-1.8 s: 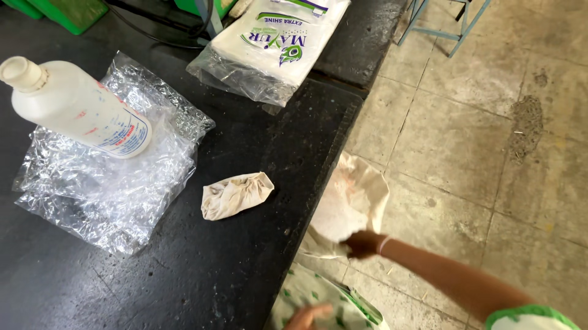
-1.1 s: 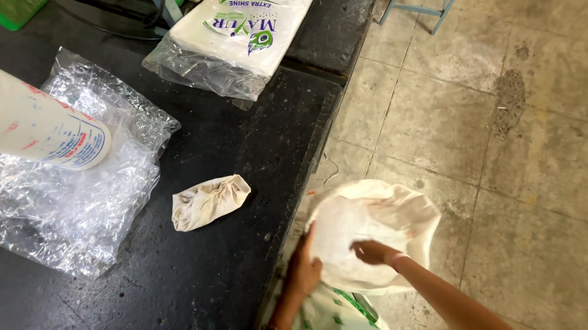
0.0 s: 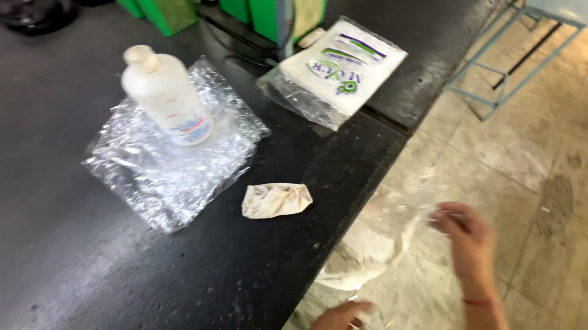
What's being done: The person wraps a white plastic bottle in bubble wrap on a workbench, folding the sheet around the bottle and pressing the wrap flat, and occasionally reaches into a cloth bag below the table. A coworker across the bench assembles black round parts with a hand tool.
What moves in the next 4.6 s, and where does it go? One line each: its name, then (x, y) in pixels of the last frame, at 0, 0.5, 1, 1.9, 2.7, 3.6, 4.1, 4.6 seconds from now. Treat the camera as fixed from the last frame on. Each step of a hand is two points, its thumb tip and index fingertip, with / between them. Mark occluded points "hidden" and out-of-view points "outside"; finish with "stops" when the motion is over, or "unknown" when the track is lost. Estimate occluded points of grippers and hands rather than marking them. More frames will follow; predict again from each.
clear plastic bag: (400, 220) (271, 210) (37, 294) (105, 304) (120, 286) (52, 320) (49, 315) outside
left hand: (368, 329)/(368, 292) (162, 279)/(184, 242) outside (50, 323)/(56, 323) outside outside outside outside
right hand: (440, 216)/(440, 209) (332, 196)/(335, 185) (111, 252)/(100, 235) (90, 312)/(59, 308) (89, 308)/(44, 275) (119, 282)/(109, 258) (134, 292)/(128, 285) (172, 297)/(172, 295)

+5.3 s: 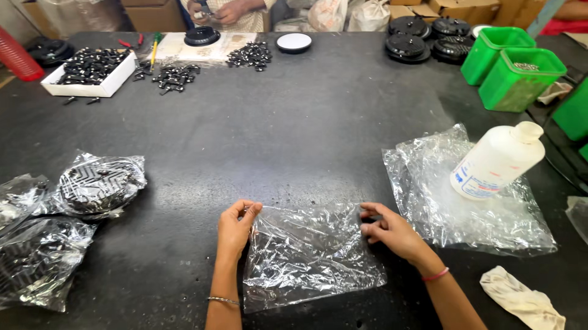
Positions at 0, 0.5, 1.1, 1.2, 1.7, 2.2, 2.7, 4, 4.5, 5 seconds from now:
white plastic bottle: (496, 161) (496, 161) (496, 161) (496, 161) (496, 161) (496, 161) (496, 161) (496, 161) (545, 128) (468, 168)
clear plastic bag: (311, 254) (310, 253) (323, 228) (324, 228) (308, 240) (300, 237) (304, 237) (428, 192) (463, 194) (451, 192)
left hand: (260, 204)/(258, 209) (259, 201)/(258, 203) (265, 205)/(264, 207) (266, 204)/(265, 209) (264, 204)/(250, 197) (322, 231)/(304, 201) (320, 232)/(301, 202) (388, 184)/(372, 155) (431, 170)/(408, 139) (413, 179)/(389, 140)
right hand: (367, 226)/(362, 208) (362, 220)/(354, 216) (371, 210)/(366, 217) (373, 208)/(367, 215) (357, 216)/(358, 223) (318, 235)/(327, 201) (347, 205)/(359, 185) (480, 156)/(571, 121) (531, 129)/outside (490, 164)/(587, 127)

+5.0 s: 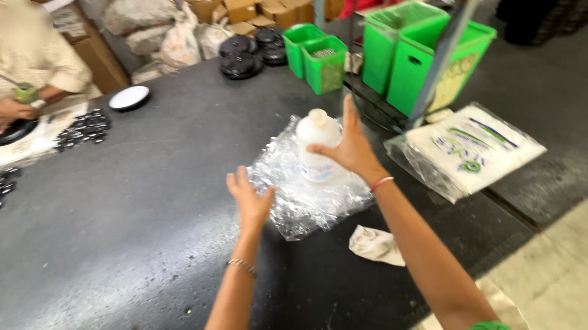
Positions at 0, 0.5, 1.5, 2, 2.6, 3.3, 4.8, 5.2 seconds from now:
white woven sack: (492, 304) (456, 327) outside outside outside outside hidden hidden
clear plastic bag: hidden hidden hidden hidden hidden hidden (214, 243) (188, 252)
left hand: (274, 186)/(237, 162) (295, 324)/(306, 299) outside outside outside outside/(394, 309) (163, 252)/(163, 238) (150, 261)/(150, 257)
right hand: (313, 150)/(354, 95) (510, 299)/(505, 297) outside outside outside outside (251, 211)/(243, 205) (252, 209)/(248, 197)

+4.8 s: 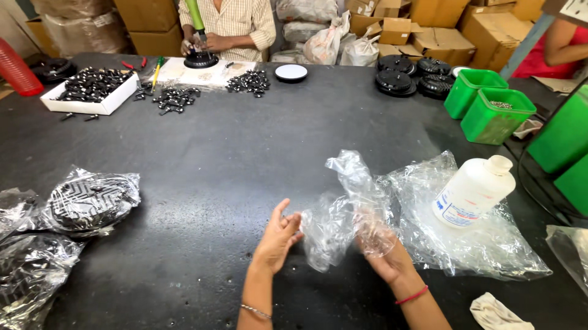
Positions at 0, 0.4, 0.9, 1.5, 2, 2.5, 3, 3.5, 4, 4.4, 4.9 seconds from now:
clear plastic bag: (326, 231) (305, 227) (257, 206) (268, 208) (271, 211) (287, 223) (311, 250) (321, 255) (346, 267) (342, 259) (321, 255)
clear plastic bag: (363, 197) (362, 197) outside outside outside hidden hidden hidden hidden hidden hidden
left hand: (299, 218)/(289, 203) (272, 216)/(272, 213) (216, 210)/(213, 208) (226, 205)/(222, 205) (227, 213)/(226, 213) (244, 213)/(244, 208) (273, 213)/(273, 207) (282, 219)/(278, 211) (302, 256)/(300, 231) (293, 257)/(287, 236) (268, 236)/(259, 232)
right hand: (375, 223)/(366, 213) (379, 223)/(377, 209) outside outside outside outside (341, 235)/(334, 231) (351, 249)/(335, 234) (321, 266)/(314, 232) (312, 239)/(312, 215) (293, 246)/(294, 214)

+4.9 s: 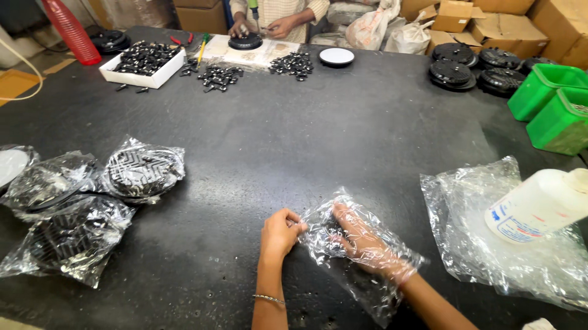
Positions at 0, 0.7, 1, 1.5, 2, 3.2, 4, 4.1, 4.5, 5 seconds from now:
clear plastic bag: (358, 254) (346, 248) (326, 247) (319, 249) (323, 249) (323, 253) (321, 254) (327, 264) (386, 232) (489, 227)
left hand: (304, 227)/(295, 221) (292, 219)/(281, 221) (275, 220)/(267, 220) (324, 219)/(312, 198) (327, 221)/(310, 198) (336, 224)/(311, 198) (288, 213)/(268, 201) (291, 208)/(283, 203) (360, 193)/(354, 178) (503, 240)/(495, 210)
right hand: (331, 241)/(334, 209) (324, 280)/(327, 236) (341, 297)/(338, 240) (373, 283)/(371, 248) (364, 289)/(357, 279) (390, 255)/(393, 246) (370, 301)/(376, 281) (375, 281)/(386, 265) (431, 236)/(425, 236) (558, 230)/(575, 235)

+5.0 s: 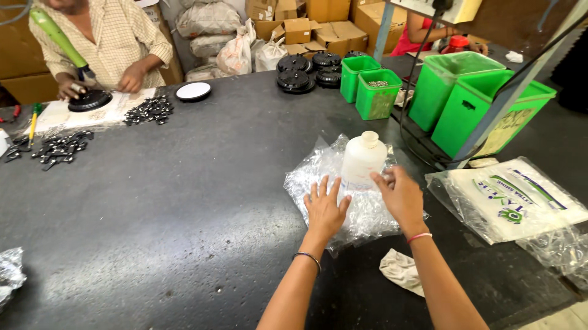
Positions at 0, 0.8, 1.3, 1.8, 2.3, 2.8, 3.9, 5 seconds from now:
white plastic bottle: (363, 162) (388, 130) (367, 167) stops
clear plastic bag: (335, 192) (351, 194) (344, 200) (344, 200) hidden hidden hidden hidden
clear plastic bag: (556, 252) (556, 252) (556, 252) (553, 252) (322, 219) (244, 262) (265, 287) (210, 278)
left hand: (348, 198)/(337, 178) (362, 201)/(348, 177) (322, 207)/(304, 177) (179, 247)/(150, 236) (224, 247)/(207, 229) (226, 259)/(216, 242) (213, 254)/(214, 248) (139, 264)/(138, 261)
right hand: (371, 176)/(384, 175) (375, 140)/(419, 101) (371, 173)/(407, 139) (566, 246)/outside (359, 189)/(364, 192) (264, 225)/(267, 225) (271, 228)/(273, 234) (271, 290)/(270, 285)

